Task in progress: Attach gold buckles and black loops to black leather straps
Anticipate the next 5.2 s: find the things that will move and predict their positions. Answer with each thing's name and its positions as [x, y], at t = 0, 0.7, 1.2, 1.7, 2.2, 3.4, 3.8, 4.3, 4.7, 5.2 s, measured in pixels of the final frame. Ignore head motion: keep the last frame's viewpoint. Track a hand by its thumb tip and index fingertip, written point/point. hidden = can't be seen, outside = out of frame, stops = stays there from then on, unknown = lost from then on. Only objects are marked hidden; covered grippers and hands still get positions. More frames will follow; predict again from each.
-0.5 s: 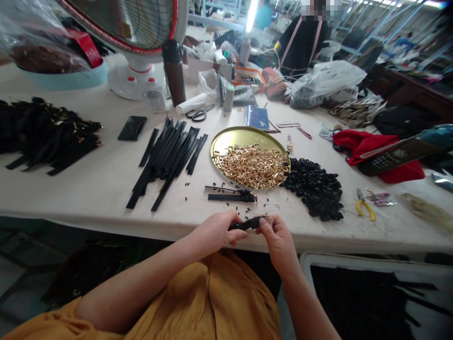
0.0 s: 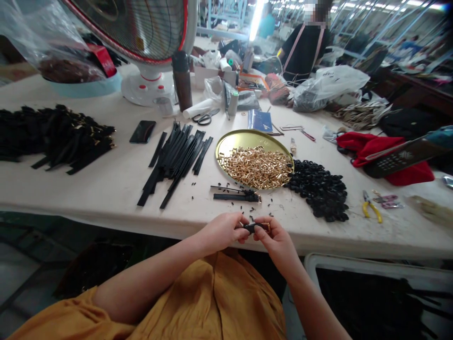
black leather strap with gold buckle: [249, 228] [239, 207] stops
black leather strap: hidden [200, 150] [231, 161] [250, 217] [242, 217] [247, 215] [245, 216] [245, 216] [250, 216] [254, 215]
small black loop: hidden hidden hidden hidden [304, 194] [271, 205] [268, 209] [267, 210] [258, 215] [260, 215]
left hand: [247, 234]/[251, 230] [202, 161]/[198, 160] [218, 173]/[221, 165] [244, 216]/[251, 230] [242, 214]/[253, 227] [244, 221]/[253, 219] [245, 219]/[247, 224] [250, 216]/[249, 222] [252, 216]/[249, 223] [255, 215]/[251, 223]
right hand: [255, 227]/[256, 223] [259, 206]/[265, 198] [273, 203]/[274, 197] [300, 195]/[302, 195] [305, 197]/[306, 197] [275, 203]/[273, 199] [271, 210]/[271, 206] [270, 209]/[270, 205] [262, 218]/[264, 213] [266, 211]/[266, 210]

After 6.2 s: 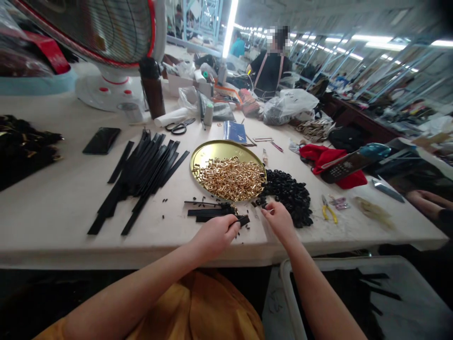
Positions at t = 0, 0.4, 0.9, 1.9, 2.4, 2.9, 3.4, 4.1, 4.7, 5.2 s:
black leather strap: [235, 223] [236, 230] [237, 233] [232, 240] [225, 239] [231, 237] [235, 239] [230, 228] [217, 219] [217, 210]
small black loop: hidden hidden hidden hidden hidden [306, 213] [274, 223] [238, 227] hidden hidden
gold buckle: hidden hidden hidden hidden hidden hidden hidden hidden [237, 192] [232, 204]
left hand: [239, 225]/[236, 234] [241, 231]/[239, 239] [241, 231]/[238, 241] [239, 239]/[233, 249] [233, 238]/[226, 248] [238, 237]/[230, 248] [240, 240]/[236, 251] [232, 228]/[232, 223] [219, 217]/[218, 229] [225, 211]/[224, 216]
right hand: [263, 209]/[267, 211] [260, 215]/[261, 209] [261, 196]/[259, 190] [283, 199]/[285, 196] [314, 213]/[310, 207] [304, 216]/[306, 214] [276, 223]/[276, 224] [232, 234]/[232, 222] [237, 193]/[238, 194] [236, 202]/[237, 201]

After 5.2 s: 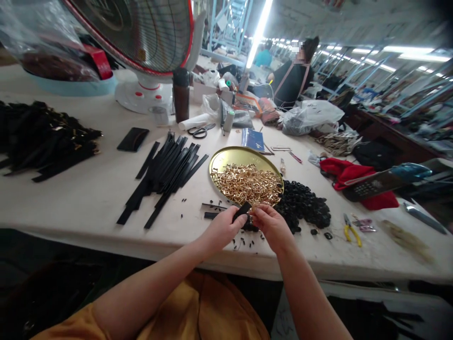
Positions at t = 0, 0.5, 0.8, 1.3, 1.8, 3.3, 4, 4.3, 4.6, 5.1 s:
black leather strap: [238, 214] [235, 224] [235, 227] [239, 228] [238, 245] [248, 241] [249, 249] [249, 251] [255, 252] [254, 248]
gold buckle: [251, 211] [249, 223] [247, 233] [255, 224] [246, 237] [249, 239] [248, 246] [251, 250] [250, 247] hidden
left hand: [246, 217]/[244, 221] [247, 228]/[244, 228] [248, 233]/[244, 236] [243, 228]/[241, 237] [245, 248]/[246, 249] [248, 243]/[244, 253] [249, 254]/[244, 264] [250, 256]/[246, 267] [254, 254]/[246, 264] [261, 250]/[256, 253]
right hand: [256, 209]/[256, 208] [253, 226]/[252, 223] [251, 232]/[251, 226] [257, 230]/[256, 221] [251, 238]/[249, 230] [254, 238]/[253, 242] [255, 250]/[254, 254] [259, 251]/[257, 258] [255, 254]/[257, 254] [287, 244]/[280, 240]

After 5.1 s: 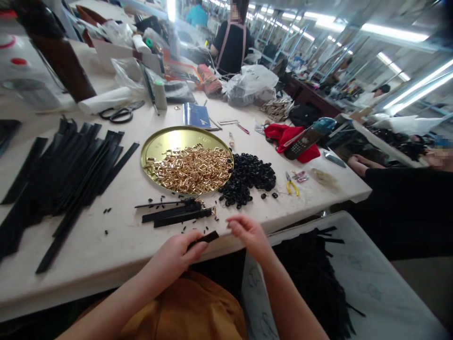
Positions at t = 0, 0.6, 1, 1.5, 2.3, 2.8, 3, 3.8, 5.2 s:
black leather strap with gold buckle: [182, 218] [182, 218] [182, 218] [182, 218] [182, 218] [182, 218] [182, 218] [182, 218] outside
black leather strap: [200, 242] [196, 242] [184, 245] [183, 245] [187, 242] [186, 257] [186, 264] [189, 250] outside
small bunch of buckled black straps: [173, 212] [173, 212] [173, 212] [173, 212] [173, 212] [173, 212] [173, 212] [173, 212] outside
gold buckle: hidden hidden hidden hidden [186, 240] [181, 249] [191, 259] [205, 245] hidden
small black loop: [263, 196] [238, 212] [196, 242] [190, 243] [189, 242] [182, 268] [183, 280] hidden hidden
left hand: [206, 242]/[203, 246] [204, 243]/[200, 255] [191, 248]/[192, 256] [187, 246]/[190, 256] [190, 247]/[197, 234] [187, 259]/[187, 242] [188, 267]/[186, 259] [194, 260]/[195, 258] outside
right hand: [234, 223]/[229, 221] [241, 211]/[240, 213] [207, 237]/[205, 224] [200, 235]/[202, 233] [199, 236]/[197, 234] [194, 253]/[190, 252] [192, 263]/[188, 263] [195, 250]/[197, 243] unknown

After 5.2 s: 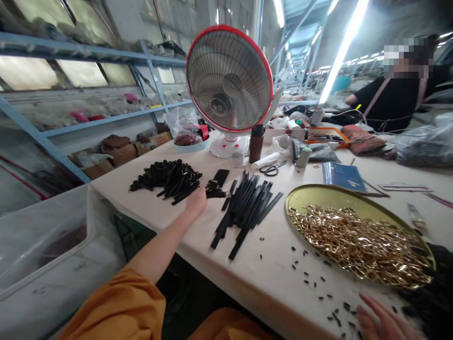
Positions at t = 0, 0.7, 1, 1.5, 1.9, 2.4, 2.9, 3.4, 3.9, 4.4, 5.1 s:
black leather strap: hidden hidden [243, 197] [338, 330] outside outside outside outside [368, 336] [374, 329] [345, 294]
small bunch of buckled black straps: [213, 191] [189, 192] [189, 192] hidden hidden hidden hidden hidden hidden hidden hidden
small black loop: hidden hidden hidden hidden [452, 317] [435, 333] outside outside outside [387, 334] hidden
left hand: [211, 199]/[209, 191] [260, 196]/[255, 194] [260, 190]/[257, 190] [376, 330]/outside outside [397, 339]/outside outside outside outside [384, 335]/[375, 321] [360, 297]/[360, 309]

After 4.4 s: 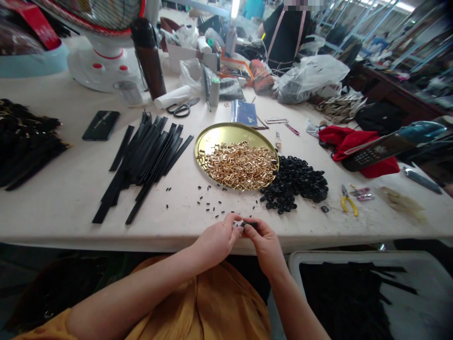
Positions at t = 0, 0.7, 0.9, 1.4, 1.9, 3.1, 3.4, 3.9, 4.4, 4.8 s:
black leather strap: [239, 226] [223, 213] [230, 213] [219, 225] [224, 228] [228, 229] stops
gold buckle: hidden [269, 181] [256, 199] [237, 213] [238, 220] [235, 227] [236, 226] [233, 228] stops
left hand: [241, 227]/[241, 219] [231, 211]/[231, 219] [235, 212]/[235, 219] [227, 222]/[227, 229] [233, 228]/[237, 229] [236, 236]/[233, 242] [236, 236]/[234, 241] [233, 237]/[230, 242] [234, 234]/[231, 241] [230, 234]/[228, 243]
right hand: [246, 225]/[244, 220] [268, 182]/[266, 184] [260, 197]/[260, 196] [241, 221]/[242, 208] [241, 216]/[239, 208] [244, 220]/[241, 225] [242, 224]/[240, 225] [240, 224]/[237, 226] [236, 226]/[234, 225] [234, 229]/[232, 225]

